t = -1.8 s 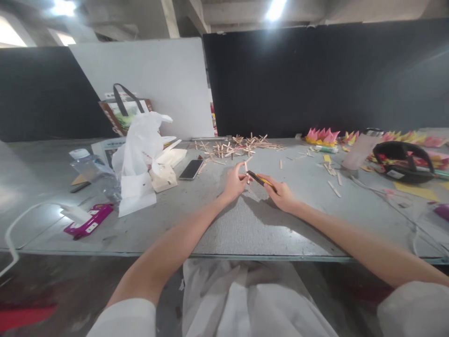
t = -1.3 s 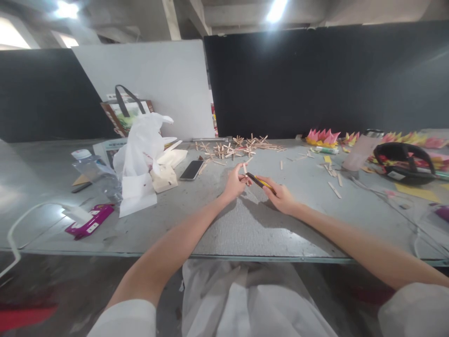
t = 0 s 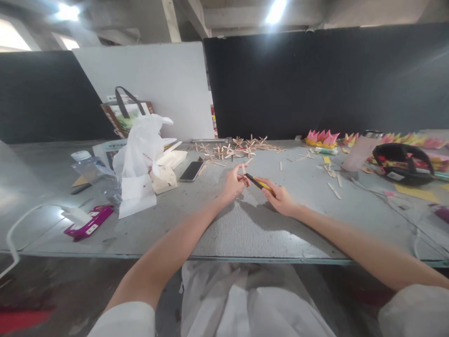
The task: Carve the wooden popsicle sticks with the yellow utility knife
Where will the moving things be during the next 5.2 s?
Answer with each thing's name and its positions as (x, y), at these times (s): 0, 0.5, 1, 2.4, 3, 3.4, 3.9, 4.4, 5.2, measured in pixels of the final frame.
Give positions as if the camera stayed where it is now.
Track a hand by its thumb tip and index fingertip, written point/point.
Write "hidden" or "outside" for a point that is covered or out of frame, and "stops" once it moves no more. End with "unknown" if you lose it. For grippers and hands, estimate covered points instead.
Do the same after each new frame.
yellow and black utility knife: (258, 183) (260, 182) (260, 182) (271, 188) (264, 185) (260, 182) (262, 182) (262, 177) (261, 181)
wooden popsicle stick: (244, 173) (247, 171) (246, 176) (256, 195) (256, 197) (256, 196) (255, 196) (249, 173) (245, 171)
left hand: (249, 178)/(249, 167) (248, 179)/(250, 165) (248, 180)/(253, 167) (251, 192)/(249, 194) (254, 194)/(249, 195) (252, 193)/(248, 194) (253, 192)/(249, 192) (247, 175)/(249, 175) (248, 176)/(249, 171)
right hand: (263, 189)/(255, 179) (265, 188)/(256, 180) (264, 186)/(256, 179) (271, 188)/(265, 189) unknown

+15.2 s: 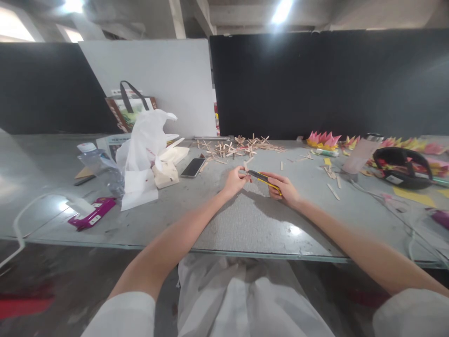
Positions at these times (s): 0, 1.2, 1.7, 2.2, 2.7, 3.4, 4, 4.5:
yellow and black utility knife: (265, 181) (272, 171) (273, 170) (266, 170) (266, 175) (272, 168) (275, 182) (273, 187)
wooden popsicle stick: (246, 169) (259, 182) (260, 175) (249, 165) (246, 164) (259, 187) (259, 195) (260, 194)
left hand: (251, 176)/(249, 172) (267, 186)/(263, 185) (266, 182)/(260, 181) (257, 170)/(252, 168) (254, 168)/(249, 166) (258, 189)/(255, 191) (254, 191)/(253, 194) (253, 190)/(255, 194)
right hand: (267, 179)/(260, 174) (264, 179)/(266, 181) (265, 178)/(268, 183) (266, 175)/(264, 176) (266, 180)/(264, 178) (269, 172)/(269, 173) (274, 183)/(276, 188) (272, 187)/(276, 192)

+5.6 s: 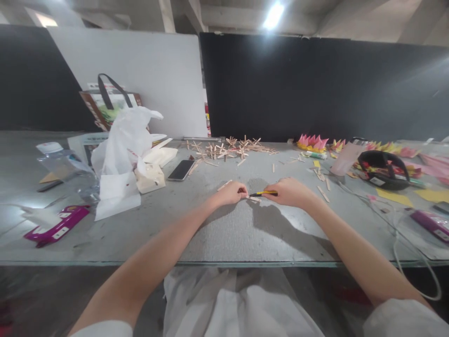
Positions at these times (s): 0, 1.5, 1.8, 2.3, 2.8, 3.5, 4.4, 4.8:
yellow and black utility knife: (265, 193) (255, 186) stops
wooden popsicle stick: (253, 198) (241, 183) (241, 184) (242, 185) (242, 186) (243, 186) stops
left hand: (248, 196)/(247, 198) (238, 180)/(236, 172) (234, 180)/(235, 169) (236, 180)/(241, 170) (236, 181)/(240, 171) (237, 180)/(244, 176) (244, 177)/(244, 176) (245, 176)/(244, 179)
right hand: (264, 194)/(268, 197) (257, 186)/(260, 195) stops

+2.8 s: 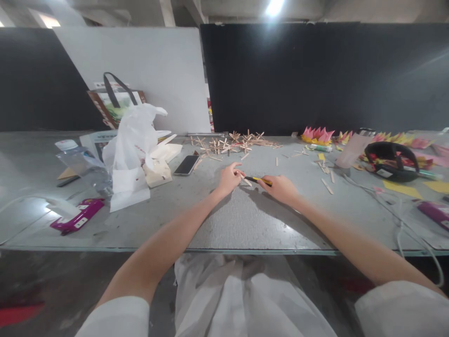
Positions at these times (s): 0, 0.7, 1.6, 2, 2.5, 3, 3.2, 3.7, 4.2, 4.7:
wooden popsicle stick: (245, 180) (246, 179) (246, 175) (246, 176) (245, 174) (244, 171) (245, 169) (244, 164) stops
left hand: (239, 175)/(243, 165) (240, 174)/(246, 169) (246, 170)/(246, 169) (248, 169)/(247, 173) (248, 177)/(250, 175) (247, 176)/(249, 169) (246, 174)/(249, 166) (246, 169)/(247, 163) (248, 166)/(245, 168) (247, 167)/(245, 168)
right hand: (259, 181)/(262, 187) (259, 183)/(263, 186) (260, 179)/(262, 185) (259, 179)/(262, 186) (260, 179)/(263, 186) (260, 178)/(261, 184) (260, 177)/(261, 184) (260, 177)/(256, 176) stops

